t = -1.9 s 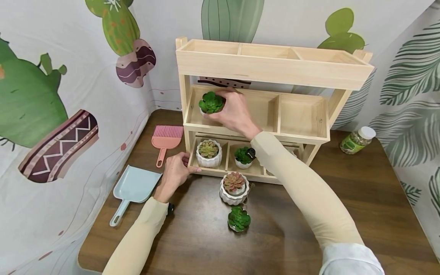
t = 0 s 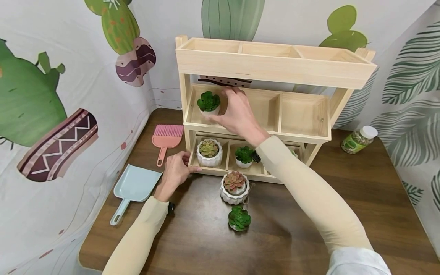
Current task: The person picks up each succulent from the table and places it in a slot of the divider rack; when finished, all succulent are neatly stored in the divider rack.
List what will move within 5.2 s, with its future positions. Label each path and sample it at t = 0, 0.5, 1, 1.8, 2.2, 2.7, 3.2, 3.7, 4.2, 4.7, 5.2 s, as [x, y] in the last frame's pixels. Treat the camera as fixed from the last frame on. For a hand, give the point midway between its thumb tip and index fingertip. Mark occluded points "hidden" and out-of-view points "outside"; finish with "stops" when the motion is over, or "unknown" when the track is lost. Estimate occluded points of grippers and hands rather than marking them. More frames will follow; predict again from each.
green succulent in small white pot: [239, 219] [239, 219] [239, 219] [239, 219] [239, 219] [240, 219] [240, 219] [239, 222] [239, 222] [244, 215] [251, 201]
right hand: [214, 104] [235, 130] [252, 179] [249, 222] [244, 220] [241, 221] [240, 221] [238, 224] [241, 225] [245, 218] [252, 205]

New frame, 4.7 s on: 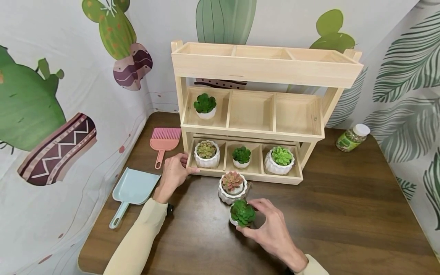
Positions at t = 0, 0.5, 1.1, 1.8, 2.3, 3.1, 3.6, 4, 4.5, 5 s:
green succulent in small white pot: [242, 214] [248, 200] [259, 163] [259, 129] [256, 111] [251, 106] stops
right hand: [243, 217] [249, 203] [261, 165] [262, 132] [259, 114] [252, 108] [249, 108] stops

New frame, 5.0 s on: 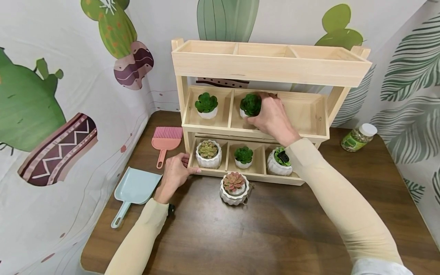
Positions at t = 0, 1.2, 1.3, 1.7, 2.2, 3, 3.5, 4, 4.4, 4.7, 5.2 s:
green succulent in small white pot: [251, 106] [251, 118] stops
pink succulent in ribbed white pot: [234, 187] [234, 187] [234, 187] [234, 187] [234, 187] [235, 187] [234, 187] [234, 187] [238, 187] [242, 184] [252, 172]
right hand: [250, 108] [262, 148] [261, 152] [251, 180] [243, 190] [236, 190] [235, 188] [235, 189] [238, 189] [243, 187] [254, 176]

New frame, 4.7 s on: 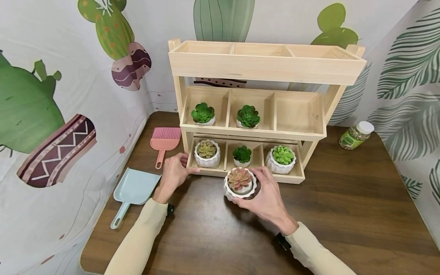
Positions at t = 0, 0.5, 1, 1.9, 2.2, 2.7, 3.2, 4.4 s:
pink succulent in ribbed white pot: [240, 183] [250, 171] [269, 155] [301, 113] [304, 108] [303, 107] [302, 108] [300, 110]
right hand: [241, 186] [252, 175] [271, 157] [301, 114] [305, 108] [304, 107] stops

